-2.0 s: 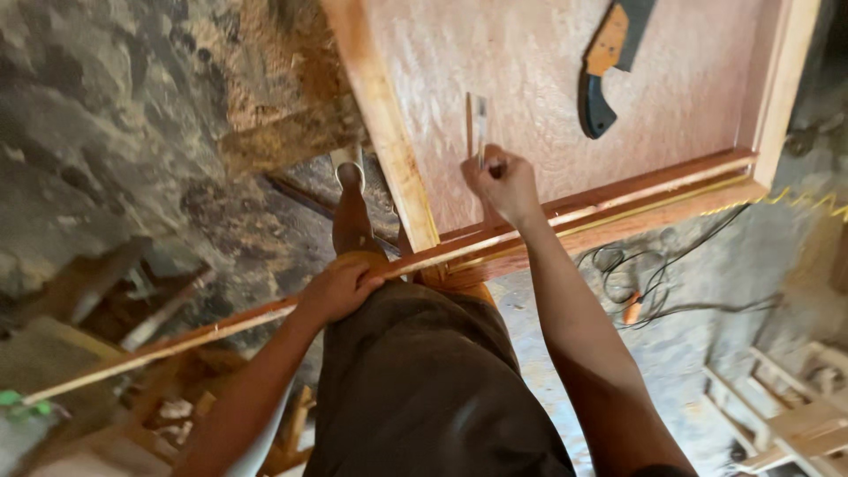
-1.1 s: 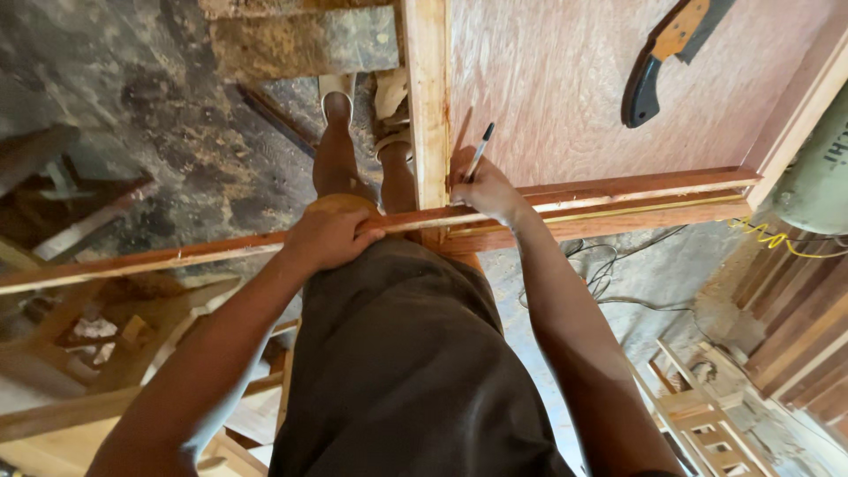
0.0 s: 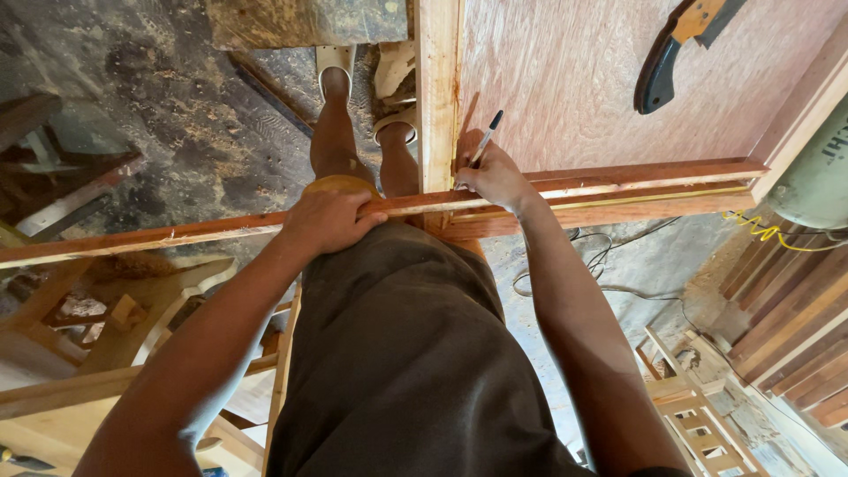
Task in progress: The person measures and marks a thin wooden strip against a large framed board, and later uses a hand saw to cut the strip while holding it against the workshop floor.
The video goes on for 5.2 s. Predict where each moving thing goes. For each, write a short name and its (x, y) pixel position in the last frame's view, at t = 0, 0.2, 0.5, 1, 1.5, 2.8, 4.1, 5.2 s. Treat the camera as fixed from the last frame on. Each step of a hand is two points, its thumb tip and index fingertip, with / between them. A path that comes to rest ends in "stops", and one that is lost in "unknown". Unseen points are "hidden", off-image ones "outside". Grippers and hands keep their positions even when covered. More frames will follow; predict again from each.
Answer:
long thin wooden strip: (404, 205) (405, 206) (406, 204) (411, 195) (477, 163) (528, 208) hidden (544, 158)
ballpoint pen with black cap: (481, 147) (484, 147) (484, 146) (584, 54) stops
hand saw with black and orange handle: (696, 21) (696, 21) (696, 21) (696, 21) (814, 49) (506, 306) (530, 305) (496, 311)
left hand: (384, 217)/(364, 211) (386, 217)/(366, 210) (387, 216)/(368, 209) (374, 211)/(357, 185) (347, 196)/(327, 174) (515, 206)/(539, 192) unknown
right hand: (459, 176)/(463, 168) (459, 177)/(465, 173) (461, 176)/(464, 175) (612, 63)/(642, 54) (682, 57)/(691, 58) (438, 292)/(429, 298) (486, 304)/(468, 299) (468, 325)/(448, 324)

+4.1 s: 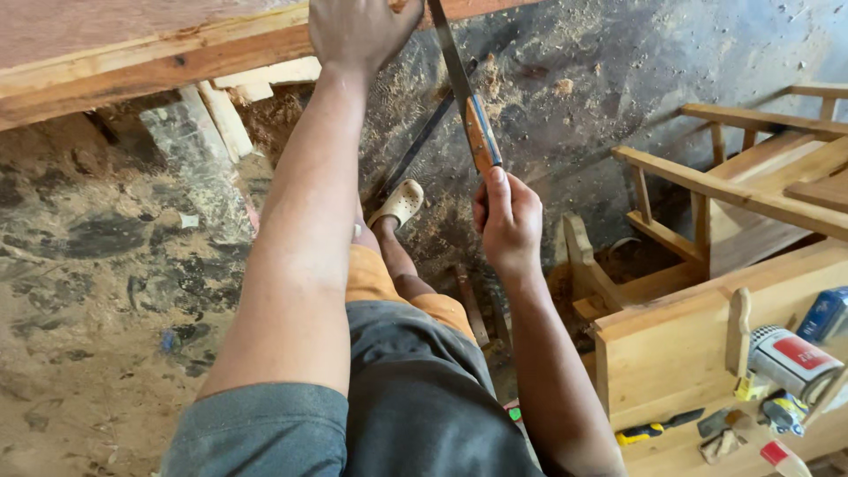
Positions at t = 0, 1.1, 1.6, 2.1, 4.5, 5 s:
hand saw with black and orange handle: (470, 113) (485, 177) (483, 202) (473, 184) (478, 214) (467, 207)
right hand: (498, 169)/(478, 203) (506, 229)/(489, 264) (500, 264)/(487, 268) (496, 253)/(481, 277) (498, 280)/(491, 277) (499, 261)/(486, 253)

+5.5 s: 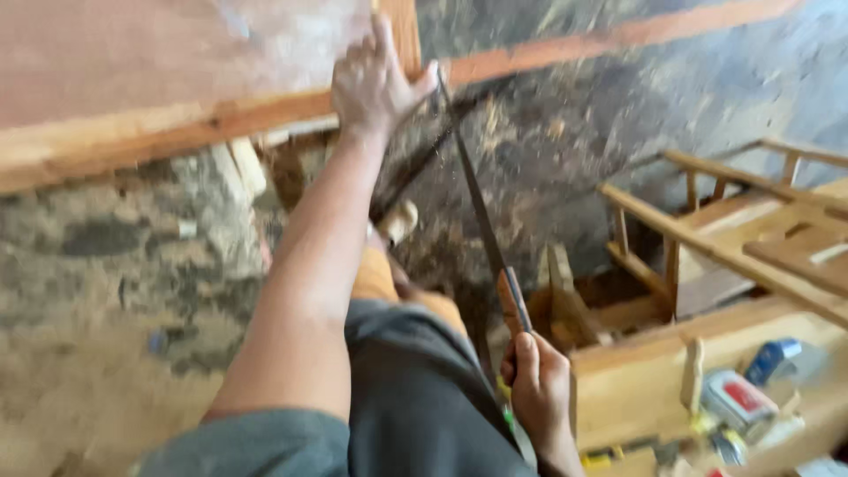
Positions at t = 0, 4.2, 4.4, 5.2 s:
long thin wooden strip: (321, 103) (230, 118) (243, 115) (148, 271)
hand saw with black and orange handle: (498, 265) (441, 139) (484, 236) (515, 253)
left hand: (429, 55)/(369, 1) (435, 42)/outside (438, 61)/(387, 9) (297, 221)/(273, 189)
right hand: (511, 320)/(506, 322) (468, 184)/(468, 211) (501, 309)/(501, 282) (538, 289)/(521, 312)

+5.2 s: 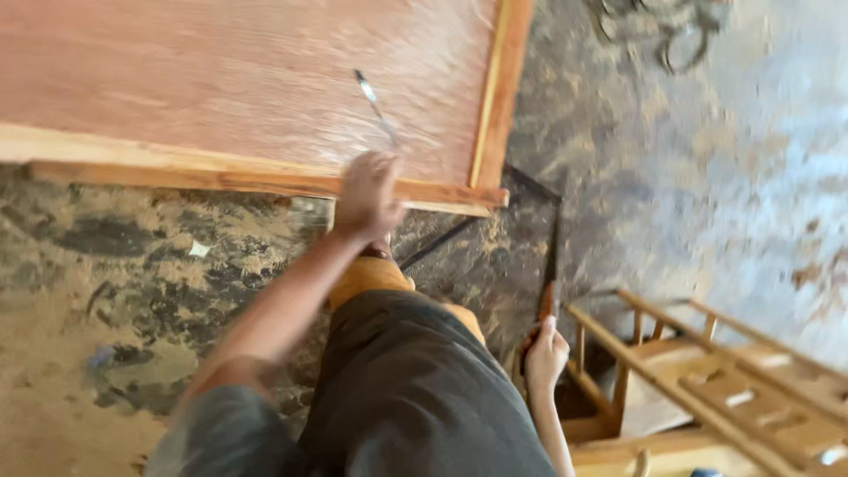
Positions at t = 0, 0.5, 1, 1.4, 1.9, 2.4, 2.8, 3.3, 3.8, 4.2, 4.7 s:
long thin wooden strip: (272, 184) (247, 192) (382, 212) (419, 126) (446, 105) (474, 95) (473, 105) (465, 115) (452, 98) (457, 106) (454, 115)
ballpoint pen with black cap: (376, 109) (376, 109) (376, 109) (376, 109) (376, 109) (376, 109) (345, 124) (360, 147) (411, 163) (408, 160) (393, 171)
hand saw with black and orange handle: (550, 272) (427, 140) (301, 55) (316, 84) stops
left hand: (399, 193)/(397, 161) (177, 199)/(173, 182) (301, 291)/(303, 293) (405, 247)/(394, 239) (440, 225)/(423, 215) (444, 262)/(434, 259) (437, 265)/(437, 273) stops
right hand: (552, 314)/(532, 334) (472, 200)/(478, 219) (357, 115)/(365, 95) (459, 93)/(457, 74) (467, 116)/(467, 102) (390, 146)/(389, 136) (341, 158)/(351, 147) (365, 174)/(377, 167) (426, 173)/(427, 161) (430, 171)/(435, 161) (424, 178)/(422, 168)

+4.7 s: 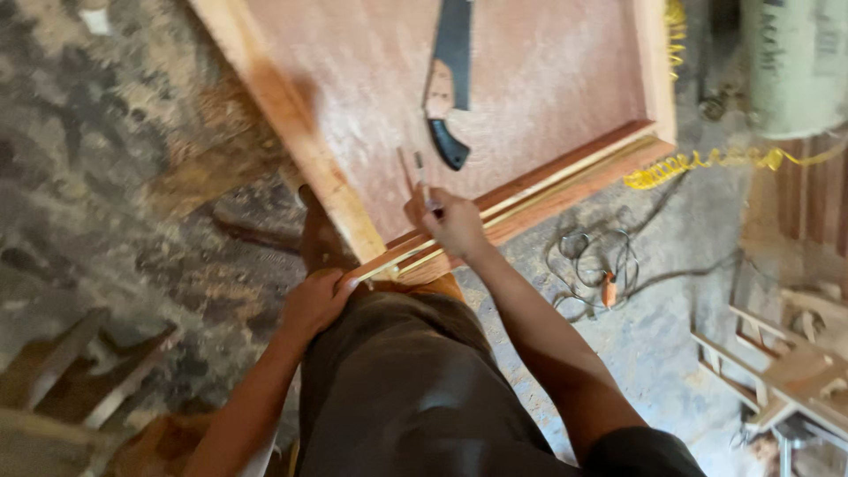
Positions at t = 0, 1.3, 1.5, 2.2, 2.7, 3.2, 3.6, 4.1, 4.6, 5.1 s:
long thin wooden strip: (497, 205) (496, 225) (492, 226) (493, 226) (505, 224) (425, 229) (391, 96) outside (380, 132) (414, 145)
ballpoint pen with black cap: (424, 186) (411, 218) (408, 216) (410, 219) (427, 174) outside stops
hand saw with black and orange handle: (449, 66) (449, 66) (449, 66) (449, 66) (449, 66) (449, 66) (449, 66) (490, 27) (486, 269) (430, 330)
left hand: (356, 277)/(345, 281) (368, 278)/(355, 276) (367, 278)/(353, 278) (368, 279)/(355, 279) (374, 278)/(359, 283) (326, 258)/(301, 235) (423, 198)/(413, 166) unknown
right hand: (427, 211)/(432, 201) (405, 235)/(407, 230) (403, 236)/(406, 233) (404, 239)/(406, 238) (407, 192)/(411, 186) (429, 241)/(440, 226) (408, 133)/(416, 143) (456, 106)/(471, 104) (444, 284)/(443, 282) (389, 335)/(382, 334)

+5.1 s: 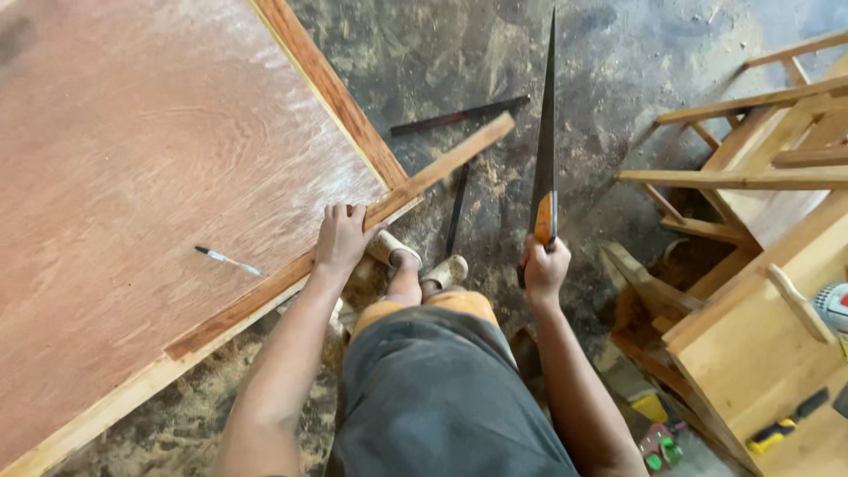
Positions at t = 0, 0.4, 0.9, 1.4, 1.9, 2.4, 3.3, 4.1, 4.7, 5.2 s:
long thin wooden strip: (351, 231) (374, 202) (373, 197) (394, 183) (321, 173) (328, 161) (318, 170) (310, 168) stops
hand saw with black and orange handle: (546, 179) (540, 175) (515, 202) (500, 202) (479, 133) (467, 141) (486, 172) (486, 177) (493, 194) (484, 179)
left hand: (386, 227)/(363, 211) (398, 197)/(377, 175) (422, 176)/(405, 159) (412, 188)/(388, 179) (413, 114)/(370, 101) (417, 96)/(381, 84) (414, 100)/(364, 79) (412, 93)/(365, 71) (411, 95)/(369, 84) (411, 97)/(359, 69)
right hand: (534, 236)/(530, 244) (534, 232)/(534, 241) (512, 225)/(509, 225) (502, 229)/(505, 229) (502, 193)/(509, 199) (494, 176)/(489, 198) (520, 205)/(512, 230) (518, 208)/(509, 231) (529, 230)/(519, 250) (527, 221)/(518, 245)

